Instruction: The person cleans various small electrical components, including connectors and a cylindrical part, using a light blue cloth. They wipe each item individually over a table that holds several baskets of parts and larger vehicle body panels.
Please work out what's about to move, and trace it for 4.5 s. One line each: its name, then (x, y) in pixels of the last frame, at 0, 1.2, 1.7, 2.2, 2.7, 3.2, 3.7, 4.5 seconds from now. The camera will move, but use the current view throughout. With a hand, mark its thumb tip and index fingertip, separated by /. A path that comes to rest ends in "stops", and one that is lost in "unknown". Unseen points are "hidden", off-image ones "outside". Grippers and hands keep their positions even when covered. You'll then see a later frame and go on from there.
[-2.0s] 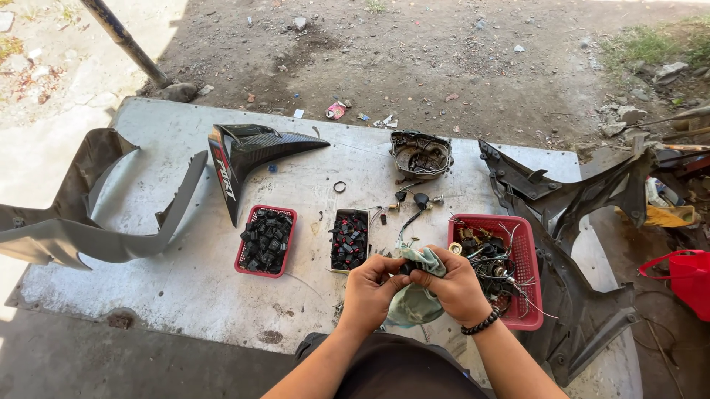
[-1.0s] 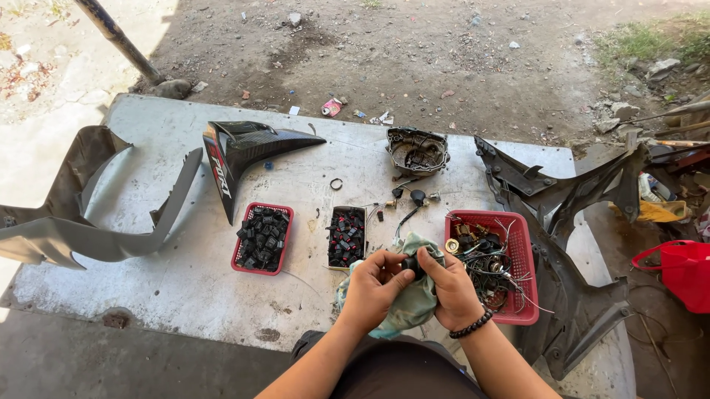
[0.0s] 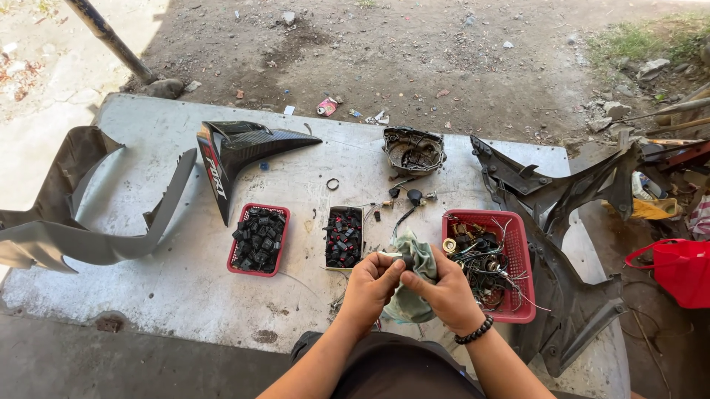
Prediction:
left hand: (399, 265)/(398, 270) (390, 266)/(388, 273) (393, 265)/(393, 274) (385, 261)/(386, 274) (388, 260)/(387, 274) (392, 253)/(391, 270) (385, 251)/(388, 269) (384, 249)/(388, 268)
right hand: (403, 278)/(406, 266) (402, 284)/(398, 268) (415, 266)/(410, 266) (394, 289)/(399, 263) (407, 275)/(405, 266) (430, 251)/(425, 255) (437, 254)/(424, 251) (398, 270)/(403, 260)

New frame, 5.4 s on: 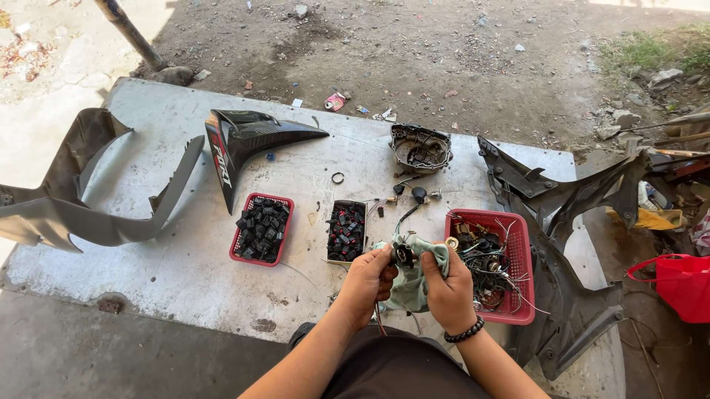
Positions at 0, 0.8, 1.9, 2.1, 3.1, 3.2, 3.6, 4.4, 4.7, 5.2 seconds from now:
light blue cloth: (416, 275) (413, 275) (416, 281) (414, 280) (416, 294) (417, 296) (416, 288) (420, 295) (418, 294) (404, 297)
small black socket with thin wires: (402, 255) (402, 264) (409, 268) (409, 268) (410, 267) (411, 268) (409, 262) (415, 266) (413, 266) (403, 255)
left hand: (387, 247)/(390, 262) (394, 255)/(397, 270) (402, 255)/(401, 272) (403, 257)/(404, 275) (401, 254)/(408, 265) (403, 256)/(410, 268) (401, 246)/(411, 261) (405, 253)/(411, 268) (402, 254)/(409, 267) (396, 258)/(397, 252)
right hand: (423, 257)/(419, 254) (404, 279)/(409, 261) (418, 272)/(415, 267) (415, 275)/(418, 270) (417, 267)/(422, 262) (417, 266)/(424, 262) (410, 258)/(409, 258) (420, 271)/(421, 259) (419, 266)/(418, 257) (415, 277)/(410, 258)

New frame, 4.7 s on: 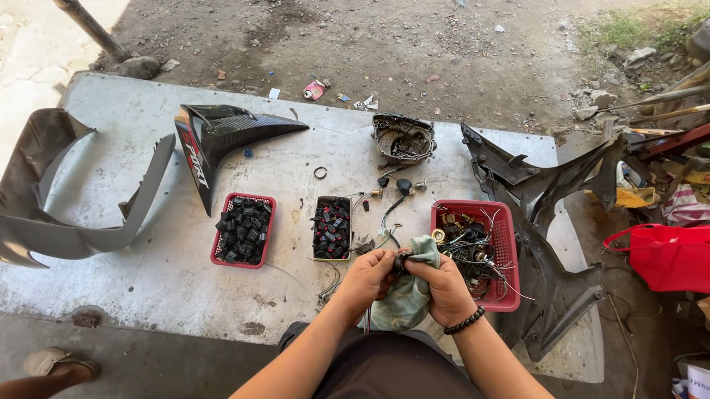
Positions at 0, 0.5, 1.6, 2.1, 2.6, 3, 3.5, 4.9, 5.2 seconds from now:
light blue cloth: (407, 290) (393, 293) (392, 263) (385, 260) (386, 268) (397, 294) (397, 322) (422, 290) (418, 287)
small black socket with thin wires: (401, 262) (390, 246) hidden hidden hidden (383, 248) stops
bulb socket with black rubber boot and cable: (404, 186) (404, 186) (404, 186) (404, 186) (379, 207) (413, 209) (420, 253) (407, 264) (403, 262)
left hand: (389, 250)/(397, 263) (383, 254)/(384, 247) (380, 254)/(378, 250) (375, 239)/(371, 241) (380, 260)/(378, 265) (398, 286)/(394, 286) (417, 272)/(394, 265) (390, 257)/(398, 268) (388, 255)/(396, 263)
right hand: (406, 262)/(405, 253) (403, 271)/(398, 252) (389, 264)/(393, 259) (376, 240)/(375, 236) (388, 249)/(387, 258) (409, 266)/(400, 270) (397, 308)/(401, 307) (408, 285)/(409, 261) (408, 281)/(414, 259)

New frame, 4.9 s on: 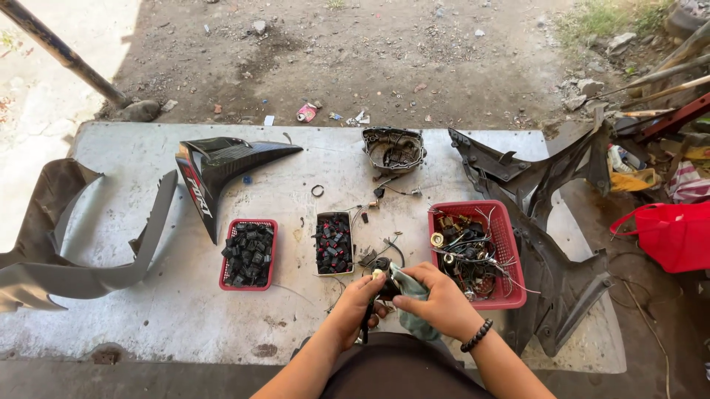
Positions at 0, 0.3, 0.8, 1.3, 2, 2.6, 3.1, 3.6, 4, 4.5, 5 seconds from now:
light blue cloth: (414, 306) (410, 302) (406, 308) (399, 308) (412, 294) (399, 283) (397, 290) (393, 285) (398, 302) (405, 306) (403, 294)
left hand: (379, 275)/(390, 285) (378, 273)/(387, 280) (376, 286)/(383, 297) (368, 276)/(386, 293) (372, 269)/(386, 296) stops
right hand: (399, 302)/(399, 278) (399, 298)/(405, 275) (395, 310)/(396, 288) (389, 310)/(391, 305) (408, 287)/(402, 279) (384, 305)/(391, 282) (388, 311)/(389, 299) (388, 296)/(389, 281) (389, 294)/(390, 281) (392, 298)/(402, 295) (387, 297)/(399, 293)

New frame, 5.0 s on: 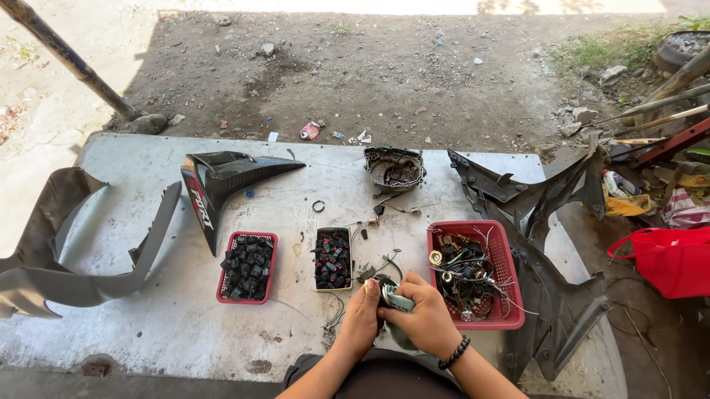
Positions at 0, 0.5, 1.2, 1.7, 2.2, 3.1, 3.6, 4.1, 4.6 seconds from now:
light blue cloth: (399, 310) (407, 301) (408, 296) (402, 304) (398, 294) (406, 303) (403, 307) (401, 302) (400, 297)
bulb socket with black rubber boot and cable: (384, 292) (381, 273) (387, 270) (378, 264) (387, 267) (389, 270) (386, 269) (387, 266) (387, 262)
left hand: (371, 283)/(385, 299) (351, 257)/(380, 281) (359, 255)/(388, 260) (354, 254)/(380, 255) (366, 258)/(388, 256) stops
right hand: (384, 314)/(395, 310) (432, 258)/(415, 264) (415, 262)/(412, 266) (412, 261)/(397, 269) (389, 279)/(393, 289) (392, 290)/(391, 282) (391, 288)/(387, 278) (387, 280)/(387, 277) (385, 280)/(386, 269)

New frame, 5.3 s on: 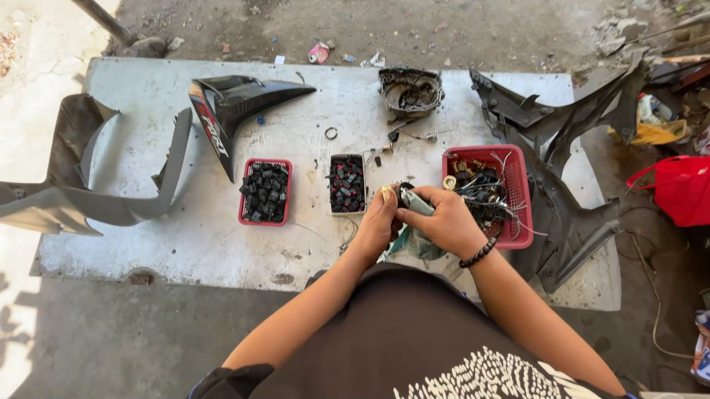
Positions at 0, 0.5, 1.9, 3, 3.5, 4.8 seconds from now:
light blue cloth: (416, 227) (415, 223) (414, 221) (419, 211) (413, 216) (406, 215)
bulb socket with black rubber boot and cable: (404, 195) (404, 190) (403, 191) (398, 175) (397, 185) (395, 199)
left hand: (386, 187)/(404, 188) (384, 189)/(403, 185) (386, 186)/(395, 209) (388, 185)/(385, 165) (388, 196)/(387, 177) (382, 198)/(390, 204)
right hand: (398, 213)/(402, 199) (400, 207)/(404, 198) (400, 209)/(402, 198) (429, 169)/(428, 181) (403, 187)/(404, 184) (390, 219)/(402, 212)

